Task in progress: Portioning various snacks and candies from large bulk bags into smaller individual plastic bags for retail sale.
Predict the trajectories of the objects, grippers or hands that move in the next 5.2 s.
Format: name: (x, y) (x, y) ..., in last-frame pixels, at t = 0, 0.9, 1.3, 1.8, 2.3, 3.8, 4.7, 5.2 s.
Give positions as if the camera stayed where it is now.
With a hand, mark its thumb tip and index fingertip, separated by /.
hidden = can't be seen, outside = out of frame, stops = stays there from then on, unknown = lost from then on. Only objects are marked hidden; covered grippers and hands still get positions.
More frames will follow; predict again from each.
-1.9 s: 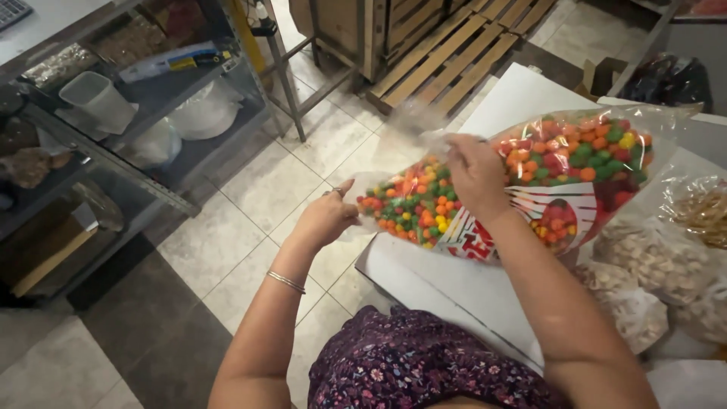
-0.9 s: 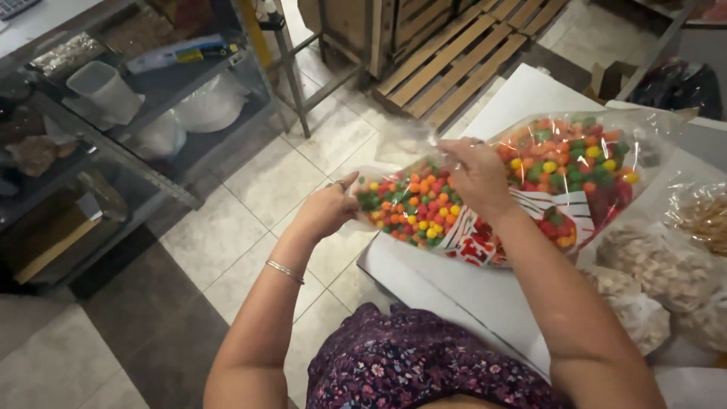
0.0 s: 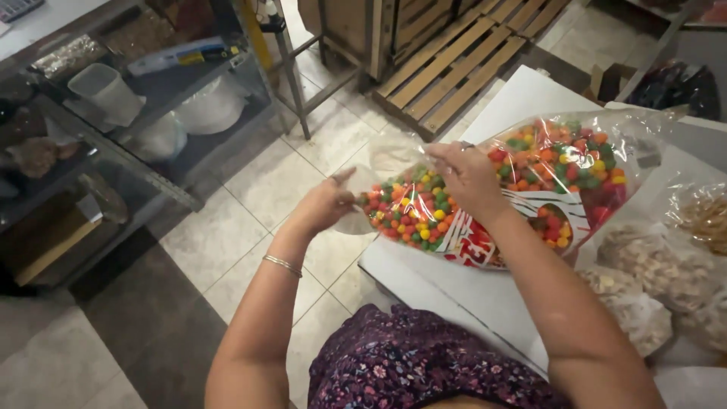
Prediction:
large bulk bag of colorful cereal balls: (513, 189) (505, 189) (505, 191) (504, 190) (504, 191) (495, 192) (616, 190) (655, 216)
small clear plastic bag: (357, 207) (348, 212) (347, 211) (341, 212) (341, 214) (335, 208) (512, 149) (587, 174)
left hand: (359, 215)/(364, 207) (348, 214)/(350, 209) (344, 217)/(347, 211) (342, 218)/(346, 212) (343, 220)/(347, 213) (331, 202)/(337, 196) (551, 105)/(546, 107) (600, 135)/(603, 134)
right hand: (437, 161)/(425, 151) (435, 154)/(423, 143) (430, 158)/(423, 148) (431, 162)/(416, 149) (425, 168)/(412, 158) (491, 133)/(484, 128) outside outside

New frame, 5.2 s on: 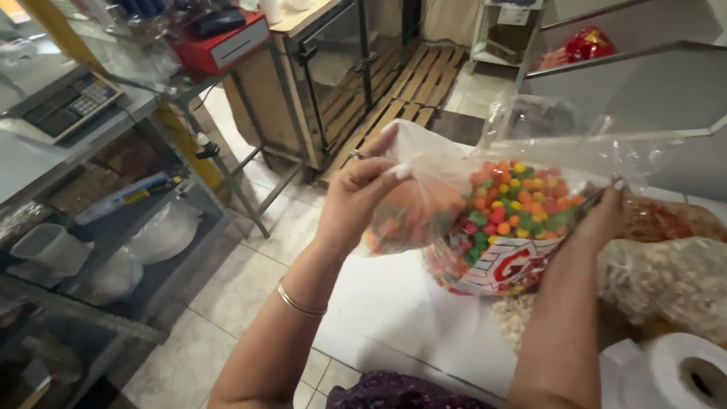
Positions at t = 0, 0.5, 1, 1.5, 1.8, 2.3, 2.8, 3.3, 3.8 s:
large bulk bag of colorful cereal balls: (513, 218) (495, 213) stops
small clear plastic bag: (411, 202) (387, 235) (380, 313) (389, 300) (391, 308) (380, 327) (414, 351) (408, 339) (409, 339)
left hand: (406, 174)/(410, 172) (380, 229)/(387, 225) (348, 292)/(352, 293) (334, 278)/(333, 276) (332, 289)/(324, 287) (389, 289)/(383, 294) (416, 324)/(412, 312) (408, 307)/(406, 299) (406, 302)/(400, 302)
right hand: (617, 178)/(608, 183) (630, 197)/(624, 200) (437, 308)/(453, 306) (463, 281)/(458, 278) (469, 288)/(467, 284) (398, 359)/(393, 357) (429, 292)/(432, 285) (426, 312)/(416, 299) (418, 320)/(423, 306)

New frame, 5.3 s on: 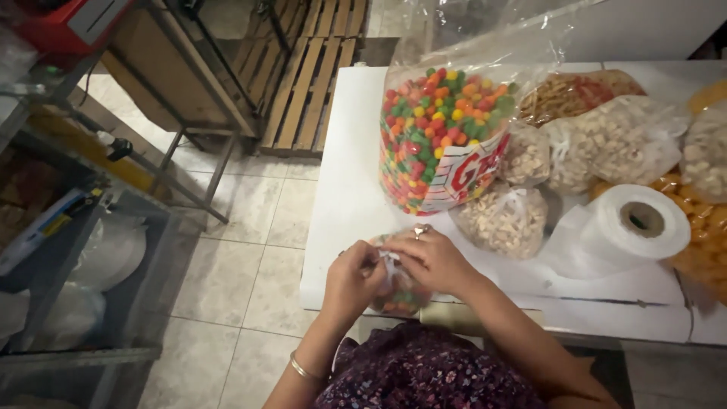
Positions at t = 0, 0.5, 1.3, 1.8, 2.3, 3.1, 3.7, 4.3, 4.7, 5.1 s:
small clear plastic bag: (395, 282) (401, 285) (400, 281) (438, 251) (549, 152) (556, 153) stops
small clear plastic bag: hidden hidden hidden hidden hidden (575, 230) (517, 262) (490, 296) (468, 292) (385, 257)
roll of plastic bags: (630, 227) (630, 227) (630, 227) (630, 227) (630, 227) (632, 226) (615, 216) (608, 212) (606, 210) (611, 206)
left hand: (384, 266)/(377, 261) (390, 266)/(387, 265) (383, 267)/(382, 261) (387, 263)/(382, 246) (409, 274)/(415, 266) (585, 257)/(567, 204) (463, 259)/(465, 251) (422, 329)/(424, 329) (410, 334)/(390, 340) (338, 293)/(347, 288)
right hand: (396, 254)/(386, 249) (402, 267)/(400, 251) (408, 272)/(410, 253) (473, 243)/(469, 230) (596, 159)/(584, 130) (614, 257)/(637, 228) (596, 250)/(618, 214) (574, 241)/(607, 201) (568, 231)/(606, 196) (563, 221)/(604, 190)

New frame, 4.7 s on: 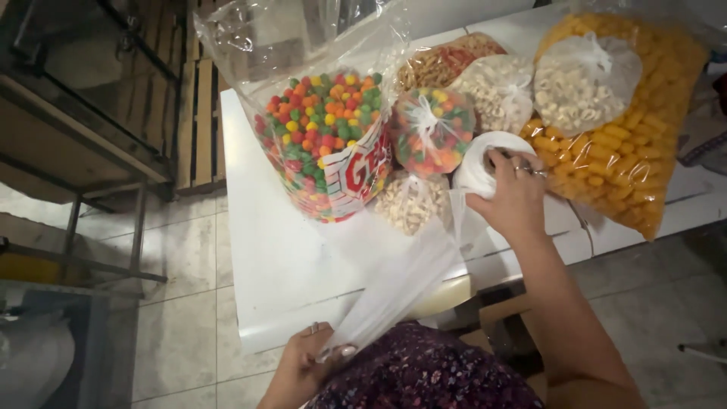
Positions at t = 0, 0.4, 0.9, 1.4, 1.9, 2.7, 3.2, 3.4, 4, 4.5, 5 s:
small clear plastic bag: (398, 284) (306, 280) (292, 294) (296, 295) (265, 269) (287, 277) (293, 285) (293, 288) (298, 283) (288, 262) (298, 273)
left hand: (353, 346)/(338, 359) (266, 336)/(277, 325) (319, 292)/(305, 297) (287, 285)/(293, 294) (272, 280)/(259, 311) (265, 278)/(250, 263) (260, 285)/(258, 273) (269, 283)/(262, 276) (291, 262)/(288, 267) (297, 286)/(283, 264) (303, 319)/(297, 319)
right hand: (469, 195)/(490, 153) (460, 190)/(483, 151) (302, 320)/(302, 296) (306, 306)/(304, 280) (310, 304)/(295, 256) (317, 253)/(304, 236) (315, 241)/(301, 239) (313, 251)/(305, 247) (297, 277)/(310, 266) (321, 227)/(337, 231) (333, 318)/(314, 277)

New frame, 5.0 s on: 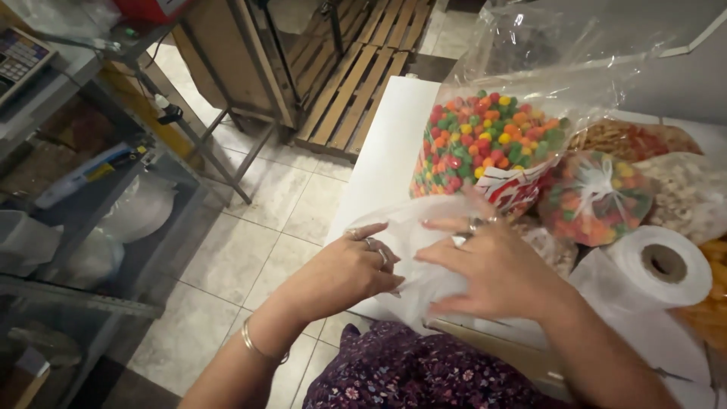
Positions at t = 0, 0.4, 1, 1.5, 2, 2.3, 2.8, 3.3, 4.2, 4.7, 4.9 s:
large bulk bag of colorful cereal balls: (491, 145) (491, 145) (472, 154) (456, 136) (401, 149) (390, 156) (388, 158) (379, 170) stops
small clear plastic bag: (415, 252) (400, 262) (347, 249) (275, 215) (284, 224) (288, 222) (293, 238) (289, 240) stops
left hand: (396, 292)/(390, 290) (353, 274)/(347, 271) (292, 249)/(305, 246) (230, 228)/(233, 226) (270, 241)/(267, 238) (281, 242)/(279, 238) (290, 255)/(290, 248) stops
right hand: (429, 306)/(428, 263) (455, 268)/(455, 256) (528, 117)/(525, 115) (534, 41)/(535, 49) (370, 124)/(370, 129) (353, 142)/(352, 153) (340, 157)/(348, 164) (328, 173)/(329, 172) (341, 174)/(342, 175) stops

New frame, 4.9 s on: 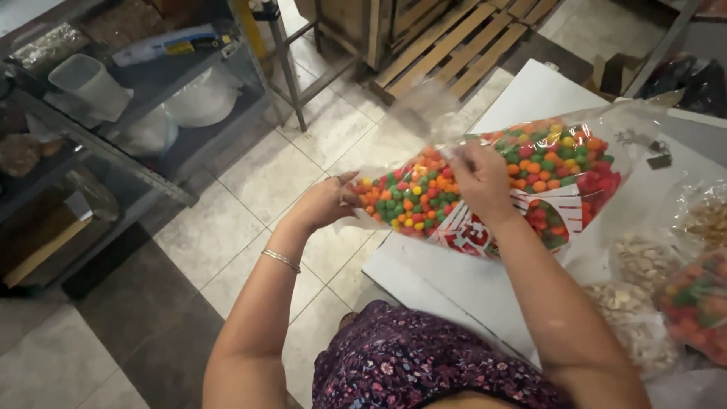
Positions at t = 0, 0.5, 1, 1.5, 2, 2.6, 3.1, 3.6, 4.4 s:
large bulk bag of colorful cereal balls: (505, 185) (503, 187) (499, 186) (497, 187) (498, 187) (498, 190) (500, 190) (507, 193) (522, 179)
small clear plastic bag: (357, 207) (355, 208) (352, 211) (350, 215) (351, 211) (346, 215) (343, 211) (343, 202) (375, 185)
left hand: (359, 218)/(362, 210) (358, 218)/(362, 211) (354, 218)/(359, 212) (354, 221)/(358, 214) (352, 220)/(357, 213) (347, 218)/(351, 212) (343, 213)/(347, 207) (340, 210)/(343, 201) (367, 171)/(373, 170)
right hand: (447, 161)/(448, 160) (432, 167)/(430, 164) (427, 169)/(427, 166) (428, 167)/(425, 163) (428, 170)/(431, 170) (428, 170)/(426, 167) (448, 173)/(455, 174) (489, 157)/(494, 164) (657, 114)/(649, 104)

